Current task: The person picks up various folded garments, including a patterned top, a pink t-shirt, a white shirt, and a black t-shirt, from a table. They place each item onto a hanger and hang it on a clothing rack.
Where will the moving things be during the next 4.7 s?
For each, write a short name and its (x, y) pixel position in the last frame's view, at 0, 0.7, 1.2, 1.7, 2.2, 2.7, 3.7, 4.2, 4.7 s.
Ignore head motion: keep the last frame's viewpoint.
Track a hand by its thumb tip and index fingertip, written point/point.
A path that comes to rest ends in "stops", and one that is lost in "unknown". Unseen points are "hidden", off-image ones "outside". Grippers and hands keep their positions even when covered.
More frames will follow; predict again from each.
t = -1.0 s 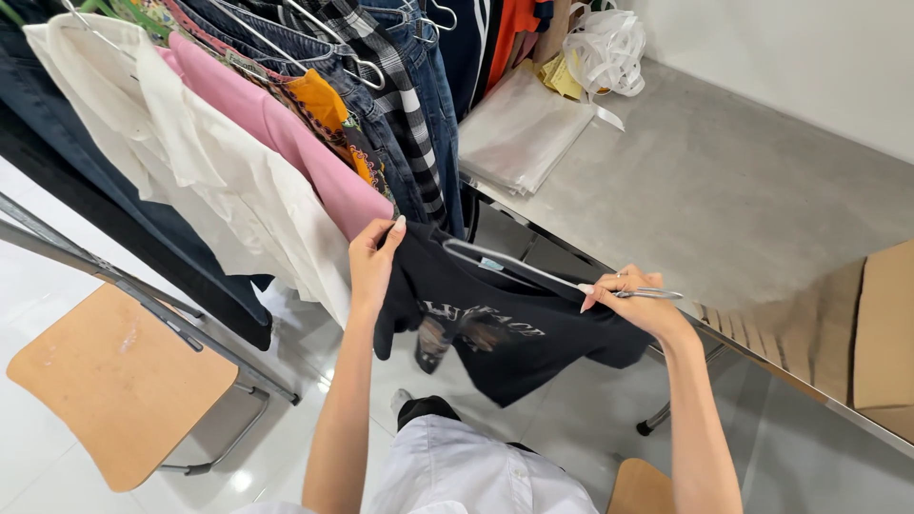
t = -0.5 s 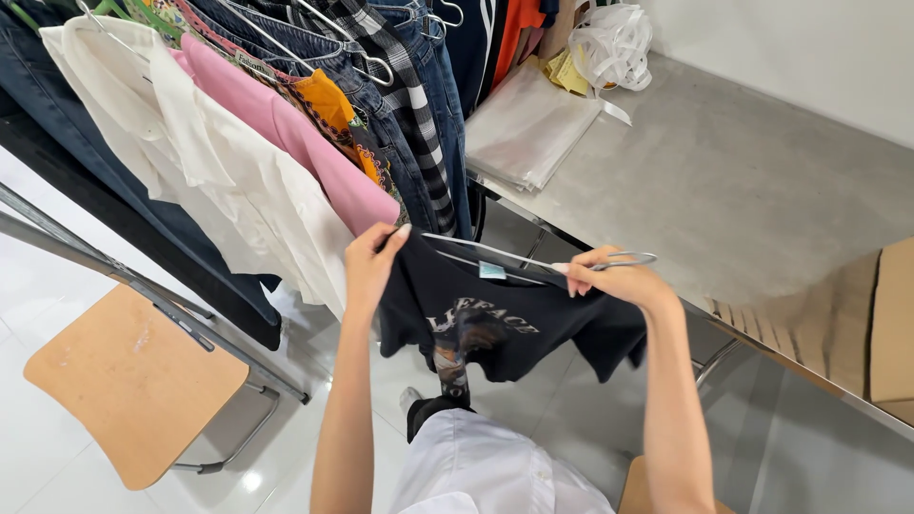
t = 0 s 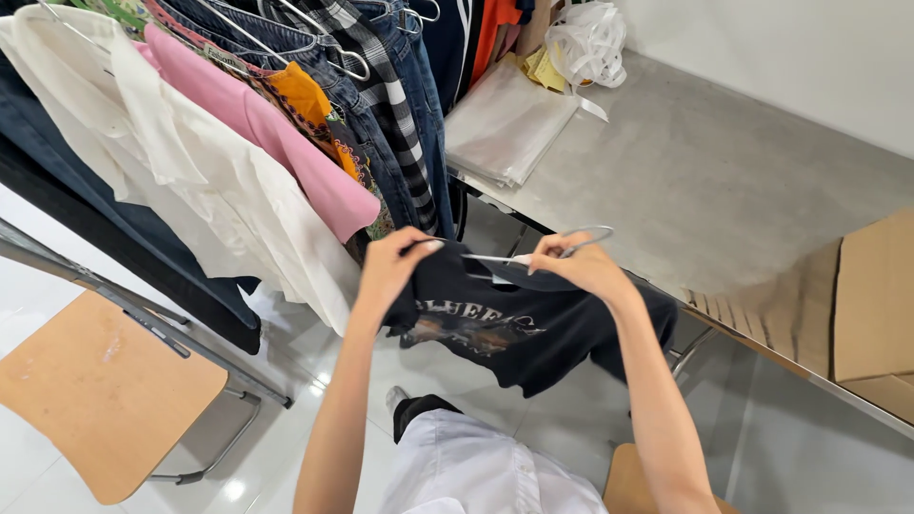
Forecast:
black graphic t-shirt: (500, 321) (522, 327) (497, 329) (406, 329) (292, 292) (276, 246) (220, 271) (220, 271) hidden
silver wire hanger: (526, 261) (556, 254) (507, 251) (321, 211) (60, 105) (13, 57) outside hidden hidden
left hand: (438, 243)/(436, 241) (471, 254)/(460, 251) (416, 271)/(402, 271) (231, 258)/(224, 257) (49, 158)/outside (113, 156)/(96, 143) (265, 143)/(263, 142) (539, 200)/(545, 210) (591, 163)/(595, 171)
right hand: (527, 266)/(534, 269) (559, 257)/(557, 244) (606, 270)/(602, 262) (469, 222)/(478, 234) (265, 178)/(277, 198) (189, 154)/(199, 162) (420, 142)/(412, 137) (719, 289)/(711, 288) (708, 239)/(701, 241)

